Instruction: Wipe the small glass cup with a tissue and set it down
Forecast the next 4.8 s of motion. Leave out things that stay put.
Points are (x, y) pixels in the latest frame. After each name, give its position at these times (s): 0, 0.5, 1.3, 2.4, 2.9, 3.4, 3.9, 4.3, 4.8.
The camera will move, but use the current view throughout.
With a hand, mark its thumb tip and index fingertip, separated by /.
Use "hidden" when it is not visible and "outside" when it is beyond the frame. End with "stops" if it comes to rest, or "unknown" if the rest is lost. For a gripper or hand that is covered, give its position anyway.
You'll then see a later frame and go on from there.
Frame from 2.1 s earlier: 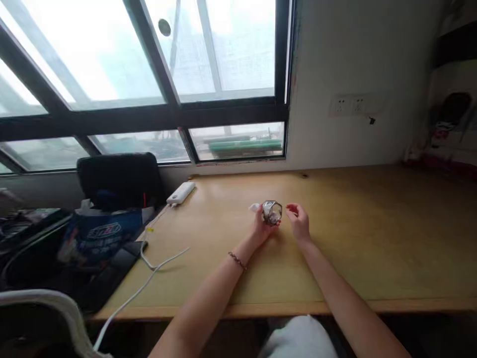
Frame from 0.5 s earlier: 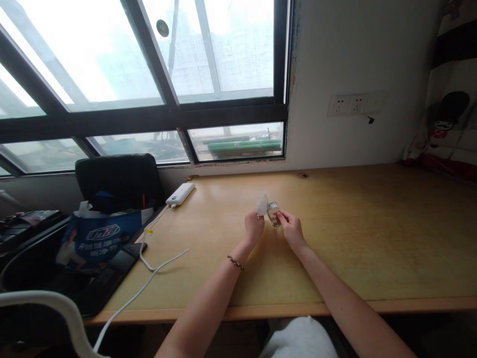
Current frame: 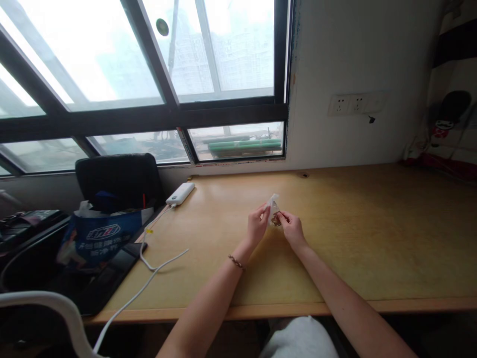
small faceted glass cup: (275, 216) (267, 210) (267, 208) (266, 213) (281, 208) (274, 211) (276, 218) (284, 208) (280, 210)
white tissue: (273, 205) (271, 208) (266, 199) (266, 199) (273, 201) (268, 200) (280, 206) (277, 205) (277, 202)
left hand: (270, 210)/(274, 212) (259, 202)/(271, 205) (260, 203)/(268, 203) (260, 201)/(265, 202) (270, 212)/(276, 207) (264, 206)/(270, 207) (274, 213)/(281, 211) stops
right hand: (279, 214)/(274, 214) (274, 217)/(270, 214) (271, 222)/(269, 219) (265, 228)/(265, 226) (289, 207)/(284, 205) (284, 209)/(276, 211) (279, 213)/(272, 212) (293, 205)/(287, 204) (285, 208)/(278, 209)

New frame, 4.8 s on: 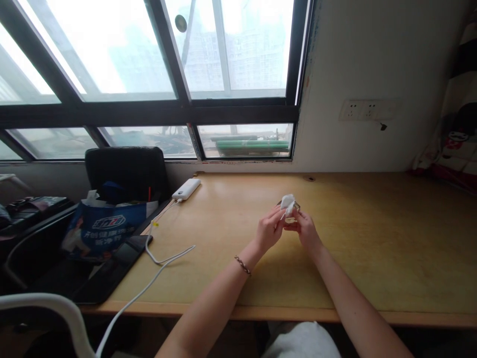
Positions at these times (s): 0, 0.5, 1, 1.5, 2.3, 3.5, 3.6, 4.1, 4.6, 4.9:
small faceted glass cup: (289, 212) (288, 207) (281, 208) (291, 213) (285, 213) (297, 209) (296, 209) (289, 212) (286, 209) (321, 194)
white tissue: (288, 204) (279, 223) (278, 223) (281, 201) (286, 215) (281, 231) (279, 229) (279, 230) (274, 226) (277, 224)
left hand: (286, 217)/(292, 210) (275, 207)/(285, 213) (272, 205)/(283, 208) (282, 213)/(286, 212) (294, 225)/(287, 214) (281, 212)/(279, 225) (281, 209)/(283, 219) (283, 213)/(284, 220) (280, 211)/(283, 219) (273, 205)/(283, 212)
right hand: (294, 210)/(287, 210) (285, 220)/(285, 219) (294, 210)/(295, 201) (296, 210)/(293, 205) (294, 212)/(292, 206) (307, 208)/(304, 208) (306, 208)/(302, 208) (298, 208)/(296, 204) (285, 222)/(280, 217) (318, 203)/(316, 200)

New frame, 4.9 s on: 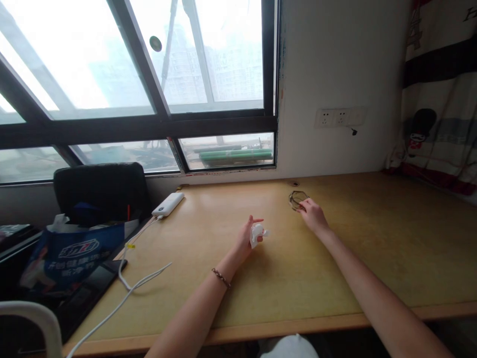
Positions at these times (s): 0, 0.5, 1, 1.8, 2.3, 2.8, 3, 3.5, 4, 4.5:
small faceted glass cup: (299, 201) (327, 197) stops
white tissue: (257, 235) (254, 230) (257, 226) (270, 226) (274, 232) (275, 225) (279, 226) (272, 226) (272, 231) (275, 230)
left hand: (252, 216)/(264, 221) (248, 215)/(259, 220) (254, 218)/(258, 219) (266, 227)/(270, 225) (268, 231)/(270, 226) (264, 226)/(264, 228) (269, 229)/(270, 232) (264, 226)/(266, 222) (262, 230)/(264, 225) (259, 235)/(265, 231)
right hand: (298, 210)/(297, 207) (330, 203)/(328, 200) (330, 202)/(328, 198) (281, 224)/(277, 226) (284, 222)/(281, 220) (283, 222)/(285, 215) (288, 219)/(289, 214) (283, 223)/(280, 221) stops

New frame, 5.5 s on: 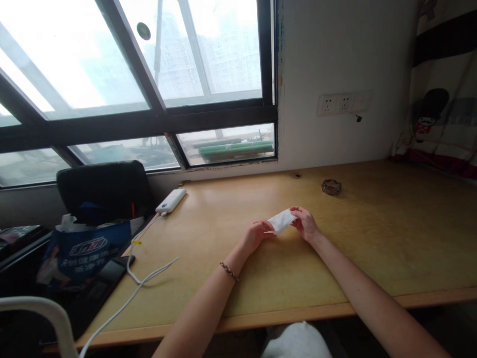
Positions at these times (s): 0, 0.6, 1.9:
left hand: (266, 227)/(271, 228) (279, 231)/(284, 236) (277, 230)/(281, 235)
right hand: (292, 213)/(292, 210) (288, 215)/(286, 210) (300, 202)/(286, 203)

